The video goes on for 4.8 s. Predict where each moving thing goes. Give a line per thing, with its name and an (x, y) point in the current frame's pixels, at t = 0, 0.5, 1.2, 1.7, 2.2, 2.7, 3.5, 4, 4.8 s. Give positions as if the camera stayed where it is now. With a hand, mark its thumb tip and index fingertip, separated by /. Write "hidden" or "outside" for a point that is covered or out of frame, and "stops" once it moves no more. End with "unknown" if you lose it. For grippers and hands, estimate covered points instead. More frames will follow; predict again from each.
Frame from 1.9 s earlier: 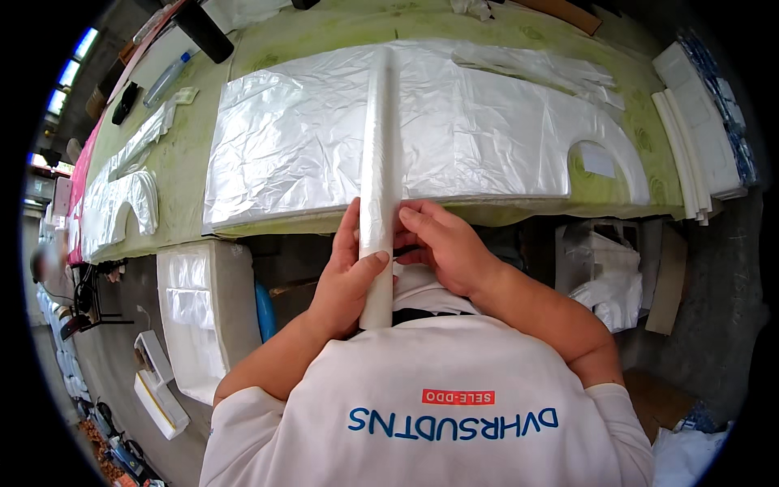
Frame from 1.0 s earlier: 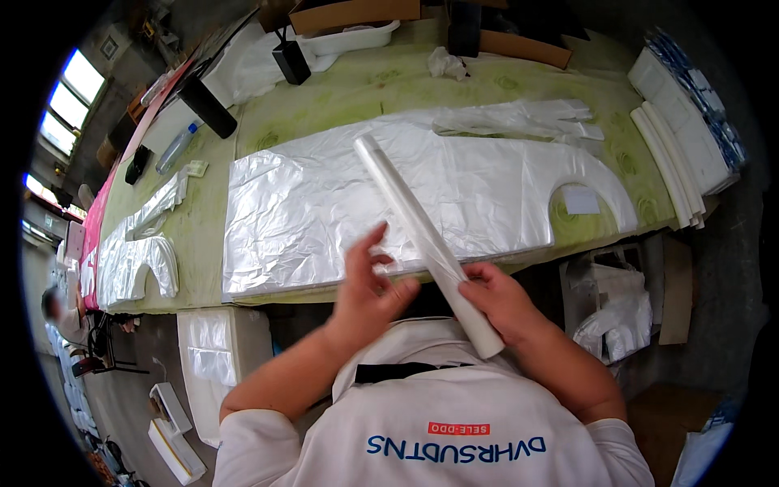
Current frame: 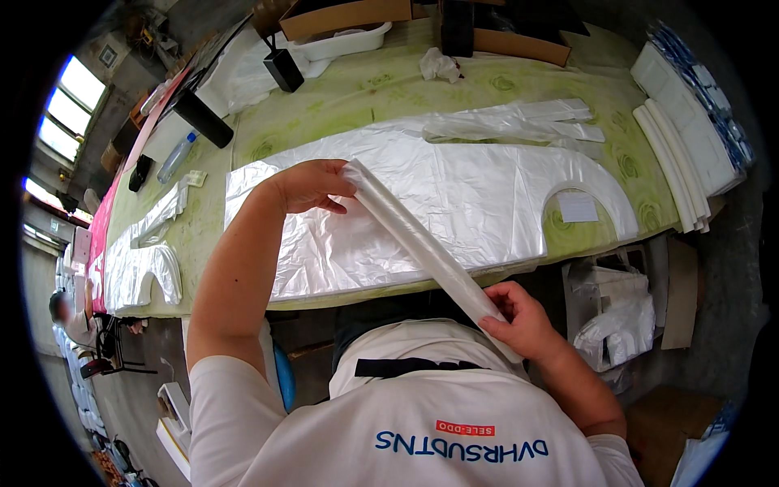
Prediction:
cream-colored long tube: (435, 256) (435, 264) (538, 306) (437, 188) (459, 165) stops
thin translucent white plastic sheet: (428, 250) (417, 246) (406, 215) (405, 243) (402, 251) (400, 222) (403, 244) (415, 282) (416, 277)
left hand: (355, 186)/(364, 178) (350, 162)/(350, 162) (405, 244)/(398, 181) (405, 303)/(432, 268) (399, 309)/(427, 279) (389, 263)/(361, 206) (402, 292)/(404, 241) (403, 292)/(416, 243) (398, 283)/(406, 280)
right hand: (479, 323)/(484, 296) (478, 341)/(484, 306) (568, 381)/(572, 346) (510, 211)/(510, 180) (446, 282)/(428, 261) (418, 247)/(425, 235) (430, 278)/(423, 239) (423, 305)/(402, 291) (423, 295)/(419, 288)

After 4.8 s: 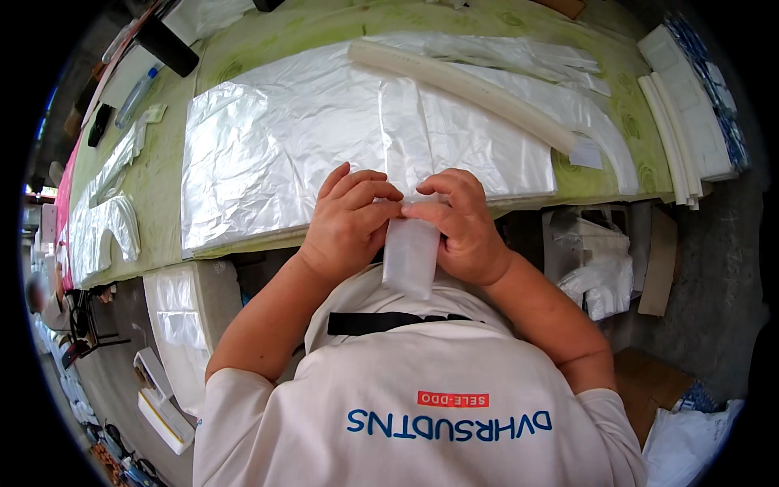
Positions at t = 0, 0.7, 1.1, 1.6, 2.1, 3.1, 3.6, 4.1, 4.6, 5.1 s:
thin translucent white plastic sheet: (410, 207) (405, 200) (419, 204) (408, 158) (412, 163) (408, 156) (423, 176) (424, 175) (426, 186) (428, 165)
left hand: (387, 215)/(399, 211) (387, 211)/(388, 145) (389, 213)/(393, 147) (386, 199)/(371, 137) (374, 163)/(393, 141) (393, 220)/(380, 163) (400, 241)/(395, 164) (414, 239)/(428, 169) (384, 221)/(426, 175) (399, 189)/(403, 157)
right hand: (418, 229)/(417, 220) (420, 211)/(421, 198) (418, 214)/(419, 205) (425, 175)/(423, 169) (424, 189)/(417, 177) (421, 194)/(423, 184) (423, 211)/(426, 210) (438, 222)/(448, 203) (466, 237)/(468, 210) (445, 190)/(452, 182)

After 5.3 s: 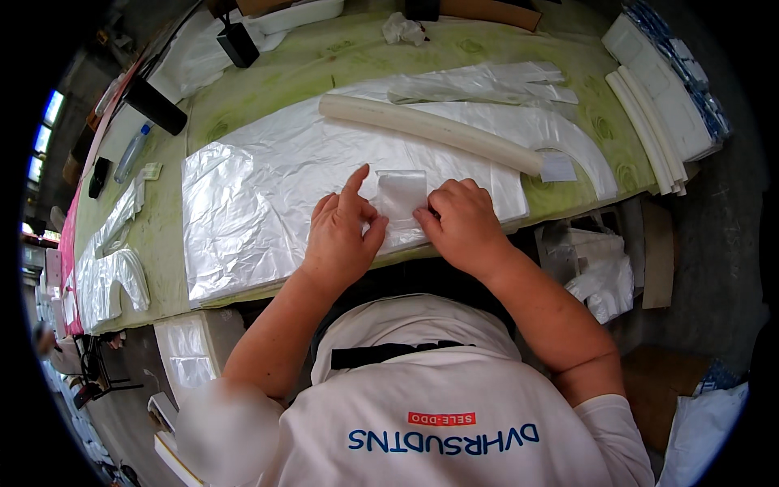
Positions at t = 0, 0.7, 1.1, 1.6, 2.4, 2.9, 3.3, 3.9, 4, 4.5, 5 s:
thin translucent white plastic sheet: (400, 205) (402, 206) (390, 280) (377, 292) (383, 264) (386, 267) (373, 294) (379, 289) stops
left hand: (380, 222)/(370, 178) (411, 279)/(404, 246) (394, 274)/(403, 261) (363, 280)/(371, 261) (334, 281)/(343, 253) (358, 284)/(370, 264) (356, 279)/(368, 268) (352, 275)/(372, 264) (348, 279)/(370, 264) (361, 283)/(372, 269) (367, 290)/(375, 276)
right hand: (421, 216)/(432, 214) (421, 216)/(416, 181) (407, 290)/(406, 258) (388, 290)/(391, 257) (406, 270)/(404, 269) (407, 280)/(408, 268) (395, 308)/(398, 288) (399, 310)/(387, 301) (399, 309)/(389, 301) (395, 317)/(392, 310) (392, 317)/(392, 311)

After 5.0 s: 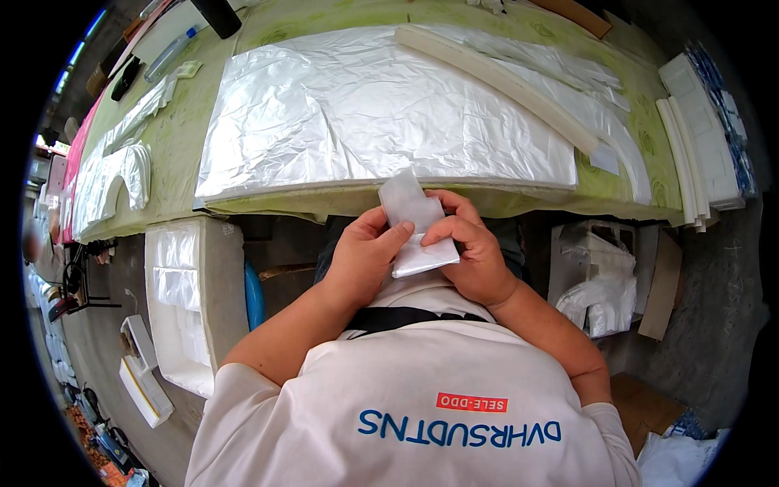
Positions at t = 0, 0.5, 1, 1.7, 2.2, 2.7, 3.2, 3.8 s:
thin translucent white plastic sheet: (416, 225) (414, 225) (429, 224) (429, 229) (437, 234) (397, 208) (396, 213) (402, 224)
left hand: (402, 220)/(411, 210) (400, 218)/(410, 215) (412, 229)/(424, 212) (425, 248)/(432, 226) (432, 252)/(437, 236) (384, 198)/(403, 191) (390, 201)/(411, 191) (357, 185)/(384, 176)
right hand: (423, 255)/(427, 245) (428, 253)/(432, 239) (444, 238)/(454, 225) (446, 230)/(457, 206) (457, 221)/(468, 200) (420, 240)/(436, 211) (422, 237)/(434, 232) (424, 238)/(431, 241)

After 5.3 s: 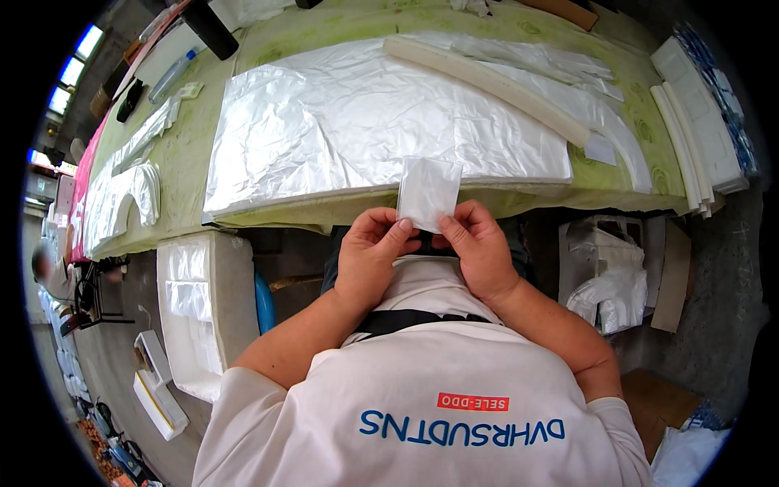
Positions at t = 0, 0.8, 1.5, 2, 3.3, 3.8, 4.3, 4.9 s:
cream-colored long tube: (493, 82) (493, 82) (493, 82) (493, 82) (493, 82) (483, 90) (486, 115) (483, 127)
thin translucent white plastic sheet: (428, 195) (417, 205) (389, 227) (183, 309) hidden hidden hidden hidden
left hand: (402, 222)/(400, 217) (404, 221)/(395, 201) (374, 255)/(375, 241) (177, 309)/(178, 302) (185, 278)/(159, 269) (288, 160)/(274, 115) (333, 156)/(314, 119) (336, 155)/(319, 120)
right hand: (442, 218)/(444, 221) (433, 229)/(439, 232) (465, 201)/(465, 192) (447, 209)/(443, 200) (514, 188)/(516, 174) (561, 150)/(564, 120) (518, 219)/(530, 192) (497, 219)/(513, 186)

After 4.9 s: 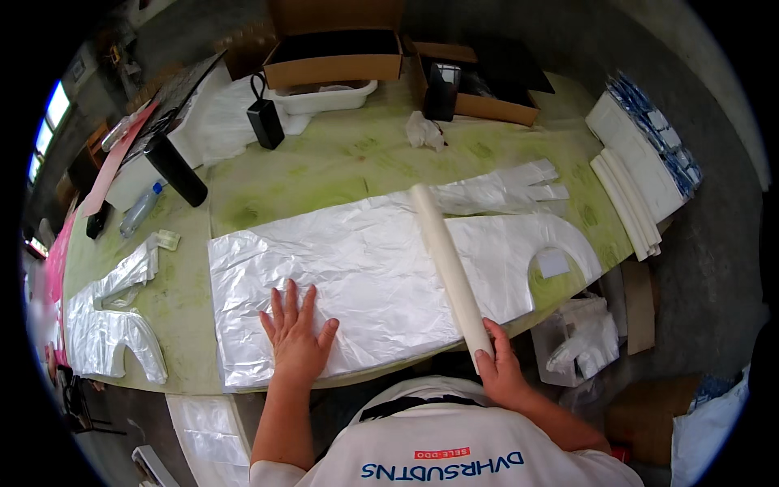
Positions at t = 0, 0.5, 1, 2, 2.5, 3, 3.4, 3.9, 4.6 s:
crumpled white rag: (425, 131) (425, 131) (425, 131) hidden hidden (309, 279) (377, 376) (357, 325) (367, 388)
left hand: (334, 324)/(310, 290) (335, 323)/(314, 292) (334, 333)/(310, 297) (375, 318)/(408, 284) (401, 328)/(422, 306) (275, 327)/(294, 276) (369, 377)/(374, 347) (317, 381)/(405, 337) (359, 354)/(397, 331)
right hand: (479, 354)/(486, 322) (493, 278)/(508, 241) (413, 160)/(425, 146) (402, 336)/(391, 287) (388, 368)/(377, 302) (390, 368)/(359, 365) (412, 356)/(388, 342) (385, 353)/(372, 328) (405, 419)/(374, 410)

